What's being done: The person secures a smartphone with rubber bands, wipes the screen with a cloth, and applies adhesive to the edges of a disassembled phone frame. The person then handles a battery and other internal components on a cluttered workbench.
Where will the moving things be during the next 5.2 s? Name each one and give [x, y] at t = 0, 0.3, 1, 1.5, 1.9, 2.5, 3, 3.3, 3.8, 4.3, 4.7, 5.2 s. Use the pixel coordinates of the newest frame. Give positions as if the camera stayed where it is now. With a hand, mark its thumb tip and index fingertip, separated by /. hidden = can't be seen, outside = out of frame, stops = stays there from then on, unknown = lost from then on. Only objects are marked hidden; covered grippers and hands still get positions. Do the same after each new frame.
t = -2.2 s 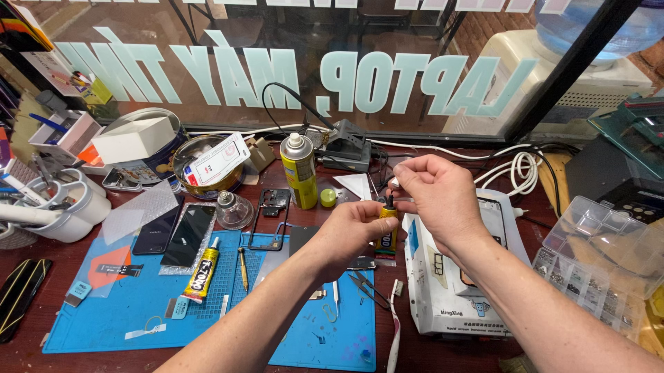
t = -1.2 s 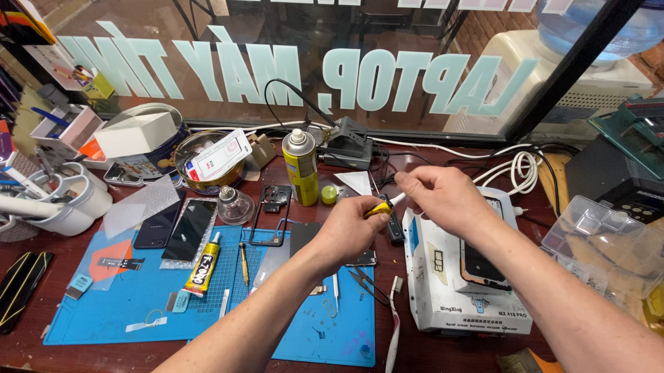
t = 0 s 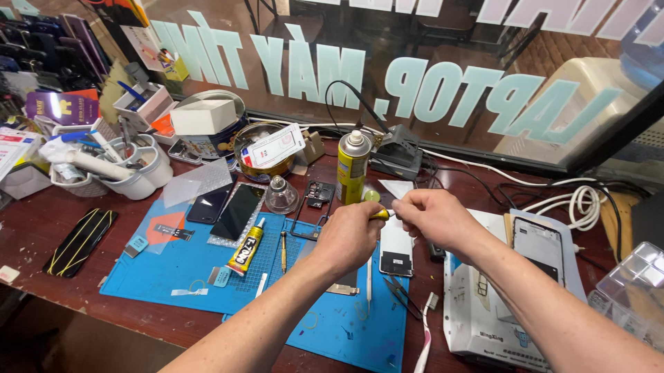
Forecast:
small yellow glue tube: [380, 216] [316, 208] [183, 266] stops
small white glue cap: [392, 212] [329, 199] [197, 249] stops
metal tweezers: [368, 282] [368, 282] [368, 282] [368, 282] [397, 271] outside outside outside outside outside outside outside
left hand: [382, 221]/[382, 214] [309, 215]/[311, 207] [261, 206]/[258, 198] [390, 242]/[384, 249] [405, 250]/[390, 236] [612, 236]/[579, 199] [554, 281]/[508, 232] [553, 285]/[511, 231] [554, 284]/[511, 229] [551, 265]/[505, 225] [545, 215]/[536, 209] [421, 212]/[418, 212]
right hand: [393, 202]/[401, 223] [350, 200]/[355, 215] [356, 213]/[356, 217] [573, 216]/[567, 219] [649, 227]/[636, 228] [624, 251]/[617, 247] [614, 280]/[610, 276] [616, 299]/[612, 289] [634, 291]/[626, 285] outside outside outside/[655, 251]

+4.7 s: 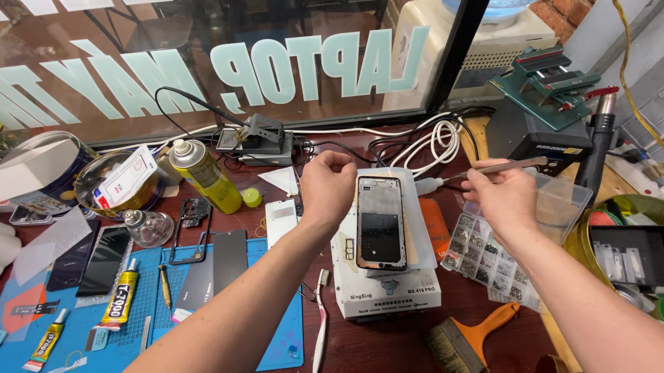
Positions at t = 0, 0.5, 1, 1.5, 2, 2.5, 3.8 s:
metal tweezers: [498, 168] [493, 164] [475, 155] [443, 161] [403, 147] [319, 153] [289, 286]
small white cloth: hidden hidden hidden hidden [293, 200] [294, 182] [272, 304]
phone screen panel with white and black back: [280, 225] [280, 225] [280, 225] [280, 225] [280, 225] [280, 225] [264, 221]
left hand: [350, 167]/[347, 163] [273, 197]/[270, 198] [279, 214]/[279, 213] [293, 223]/[293, 221] [280, 185]/[278, 188] [276, 165]/[273, 164] [282, 245]/[250, 230]
right hand: [471, 171]/[471, 166] [460, 169]/[455, 165] [451, 148]/[451, 146] [419, 153]/[417, 148] [387, 138]/[379, 141] [312, 142]/[307, 157] [291, 274]/[292, 269]

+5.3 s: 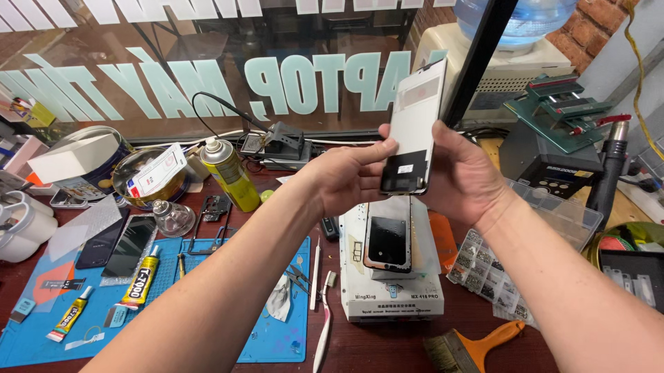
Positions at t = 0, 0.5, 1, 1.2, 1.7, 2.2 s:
phone screen panel with white and black back: [414, 127] [453, 180] [456, 181] [460, 178] [433, 124] [432, 122]
disassembled phone frame: [388, 230] [391, 223] [378, 210] [375, 201] [372, 197] [375, 186]
left hand: [387, 144]/[396, 160] [358, 223]/[367, 253] [338, 200]/[354, 223] [322, 184]/[352, 206] [310, 180]/[349, 189] [309, 167]/[348, 174]
right hand: [441, 118]/[396, 121] [458, 170]/[438, 173] [461, 170]/[441, 175] [467, 168]/[448, 173] [442, 118]/[429, 126] [437, 120]/[421, 129]

